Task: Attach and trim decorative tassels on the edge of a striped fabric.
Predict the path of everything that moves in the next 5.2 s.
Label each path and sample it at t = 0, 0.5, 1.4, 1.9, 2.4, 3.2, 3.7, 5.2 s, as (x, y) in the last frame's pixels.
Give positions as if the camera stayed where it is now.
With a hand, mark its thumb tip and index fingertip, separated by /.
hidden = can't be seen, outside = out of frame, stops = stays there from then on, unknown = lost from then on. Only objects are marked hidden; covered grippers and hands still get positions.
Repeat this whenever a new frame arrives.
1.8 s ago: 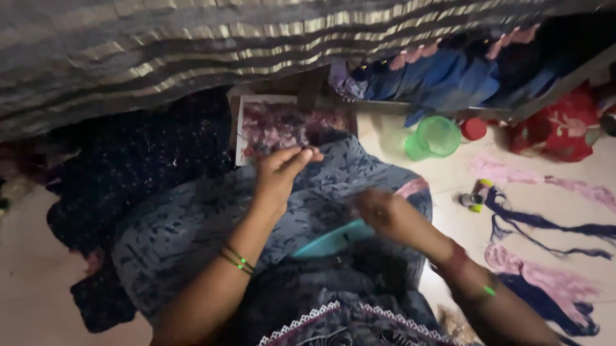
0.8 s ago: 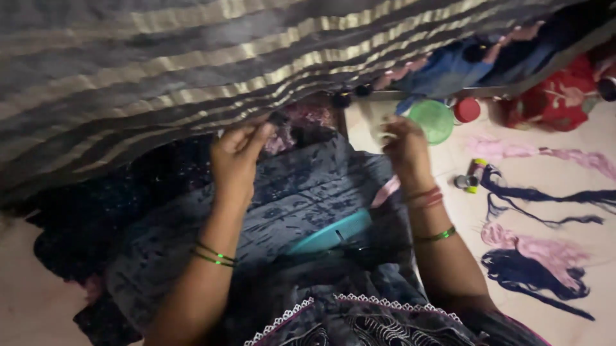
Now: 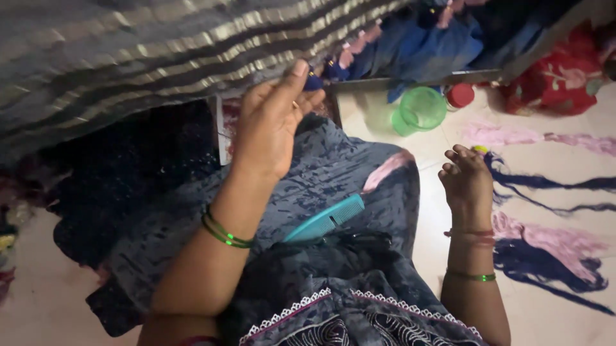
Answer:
grey fabric with gold stripes: (202, 48) (238, 43) hidden hidden hidden hidden hidden hidden
teal comb: (327, 219) (327, 219) (327, 219) (327, 219) (327, 219) (327, 219) (327, 219) (312, 166)
pink thread bundle: (387, 170) (387, 170) (390, 158) (379, 155) (167, 222) (174, 214) stops
navy thread bundle: hidden hidden (527, 252) (524, 249) (469, 232) (228, 156) (232, 130) (292, 190)
left hand: (292, 67)/(309, 81) (312, 65)/(305, 72) (356, 185)/(353, 182) (355, 160)/(347, 160) (126, 281)/(119, 278) (245, 169)/(245, 156) (148, 130)/(153, 138) (245, 208)/(245, 214)
right hand: (463, 152)/(458, 147) (574, 193)/(573, 189) (475, 254)/(475, 254) (487, 253)/(485, 245) (504, 155)/(506, 150) (236, 164)/(236, 158) (339, 151)/(337, 154) (349, 189)/(349, 182)

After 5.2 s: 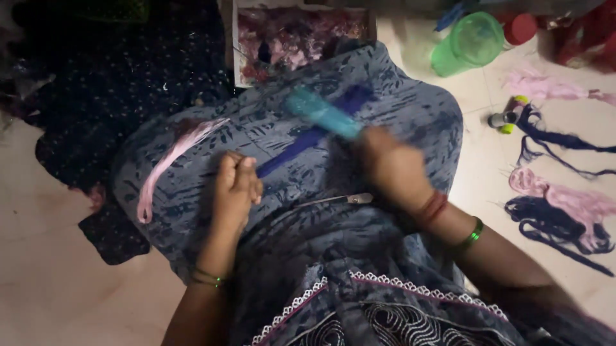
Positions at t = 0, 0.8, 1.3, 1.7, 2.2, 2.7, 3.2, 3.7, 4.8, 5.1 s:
teal comb: (327, 115) (412, 74) (309, 140) (371, 78) (342, 94) (286, 161) (310, 125) (364, 93) (373, 87) (346, 112)
navy thread bundle: (303, 142) (299, 136) (290, 144) (291, 143) (283, 139) (291, 133) (285, 137) (291, 139) (287, 146) (282, 146)
left hand: (249, 159)/(249, 166) (224, 168)/(226, 176) (222, 168)/(223, 176) (221, 169)/(223, 176) (227, 170)/(227, 176) (224, 169)/(225, 175) (224, 170)/(227, 174) (219, 171)/(223, 176) (212, 181)/(215, 187) (212, 181)/(214, 188)
right hand: (368, 146)/(369, 139) (403, 125)/(412, 120) (369, 155)/(363, 142) (391, 132)/(396, 126) (371, 138)/(366, 133) (345, 167)/(339, 157) (355, 152)/(352, 145) (391, 126)/(393, 118) (393, 143)/(397, 129) (382, 142)/(382, 138)

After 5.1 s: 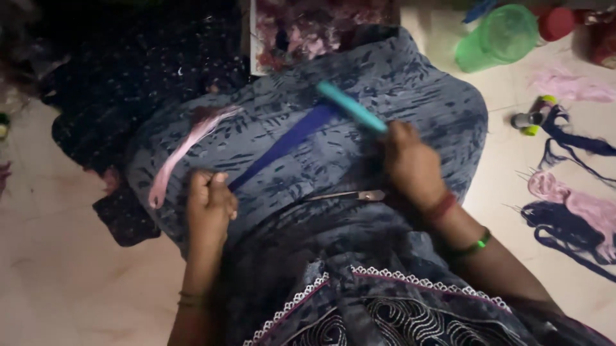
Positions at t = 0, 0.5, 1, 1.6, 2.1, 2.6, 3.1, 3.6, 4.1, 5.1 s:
teal comb: (354, 109) (341, 112) (400, 54) (429, 67) (367, 99) (445, 84) (308, 222) stops
navy thread bundle: (289, 141) (289, 131) (331, 125) (315, 141) (301, 149) (304, 145) (353, 134) (479, 66) (440, 47) (356, 126)
left hand: (218, 175)/(220, 182) (262, 119)/(263, 126) (260, 134)/(264, 140) (227, 166)/(233, 172) (222, 171)/(229, 176) (213, 171)/(221, 176) (342, 144)/(344, 132) (364, 126)/(358, 129) (339, 35)/(346, 23) (346, 86)/(352, 68)
right hand: (391, 140)/(391, 135) (337, 173)/(313, 159) (411, 104)/(417, 105) (439, 118)/(445, 110) (400, 152)/(399, 142) (456, 127)/(465, 123) (370, 155)/(362, 136) outside (421, 57)/(416, 48) (393, 68)/(381, 68)

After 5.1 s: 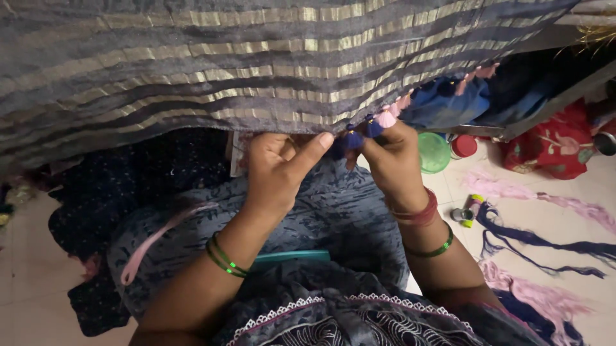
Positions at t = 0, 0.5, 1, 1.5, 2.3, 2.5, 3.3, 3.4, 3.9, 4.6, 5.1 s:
grey fabric with gold stripes: (260, 67) (259, 67) (258, 63) (241, 64) (215, 65) (207, 66) (208, 66) (207, 65) (210, 66) (216, 67) (234, 56)
black-handled scissors: hidden hidden hidden (352, 238) (448, 175) (449, 152) (433, 140) (433, 139) (431, 144) (426, 137) (377, 220)
navy thread bundle: (332, 168) (332, 169) (324, 145) (316, 123) (295, 137) (286, 143) (283, 148) (282, 147) (286, 146) (288, 148) (296, 147)
left hand: (325, 140)/(329, 131) (330, 143)/(336, 132) (323, 126)/(335, 145) (330, 75)/(337, 90) (341, 106)/(337, 103) (334, 112)/(338, 102) (331, 114)/(318, 118) (330, 113)/(318, 118) (329, 112)/(316, 120) (331, 109)/(312, 122) (297, 79)/(301, 104)
right hand: (357, 136)/(349, 136) (352, 138)/(349, 139) (333, 137)/(334, 129) (369, 256)/(359, 244) (474, 220)/(473, 197) (474, 200)/(476, 159) (471, 193)/(473, 156) (473, 194)/(473, 163) (459, 192)/(461, 156) (459, 193)/(463, 150) (415, 241)/(402, 227)

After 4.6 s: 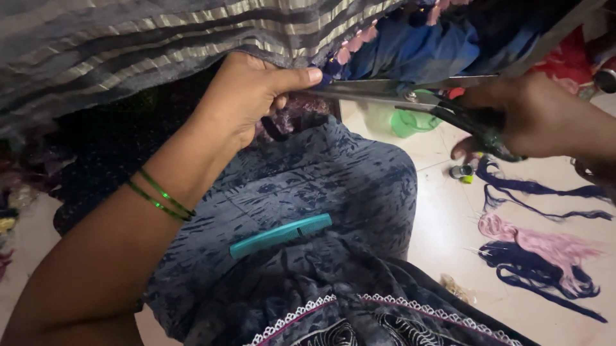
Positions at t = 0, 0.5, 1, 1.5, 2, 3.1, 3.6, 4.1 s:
grey fabric with gold stripes: (173, 40) (194, 24) (195, 11) (192, 22) (203, 18) (176, 32) (183, 32) (214, 16)
black-handled scissors: (424, 99) (377, 193) (344, 217) stops
navy thread bundle: (272, 128) (282, 125) (307, 115) (298, 94) (314, 108) (306, 110) (311, 44) (375, 115)
left hand: (316, 78)/(297, 95) (273, 46)/(282, 75) (300, 82)/(304, 101) (299, 61)/(311, 76) (301, 72)/(317, 76) (293, 61)/(317, 62) (288, 62)/(312, 74) (299, 91)/(306, 76)
right hand: (462, 156)/(464, 109) (417, 210)/(403, 197) (328, 73)/(330, 45) (328, 43)/(348, 39) (355, 39)/(364, 36) (338, 9)/(352, 8) unknown

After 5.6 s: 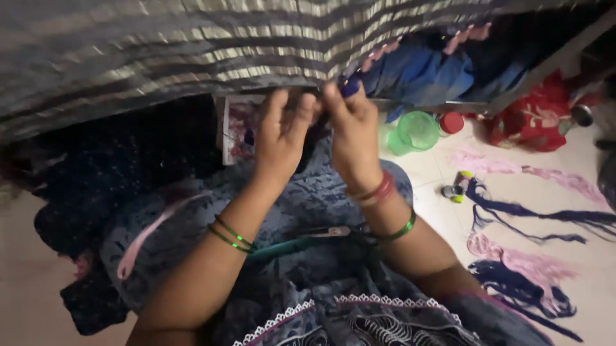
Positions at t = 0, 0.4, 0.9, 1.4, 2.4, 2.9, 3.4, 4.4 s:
grey fabric with gold stripes: (231, 48) (226, 38) (240, 22) (254, 24) (218, 41) (219, 47) (224, 44) (195, 42)
navy thread bundle: (314, 139) (321, 130) (313, 147) (320, 123) (323, 119) (327, 131) (331, 125) (315, 128)
left hand: (316, 99)/(313, 88) (321, 110)/(318, 107) (325, 102)/(330, 111) (323, 89)/(324, 88) (308, 92)/(317, 92) (321, 105)/(329, 108) (329, 107)/(336, 110) (317, 104)/(314, 99)
right hand: (326, 89)/(319, 104) (330, 85)/(321, 92) (329, 118)/(319, 125) outside/(595, 17) (553, 151)/(536, 150) (330, 163)/(320, 116) (368, 157)/(365, 142) (305, 70)/(310, 58)

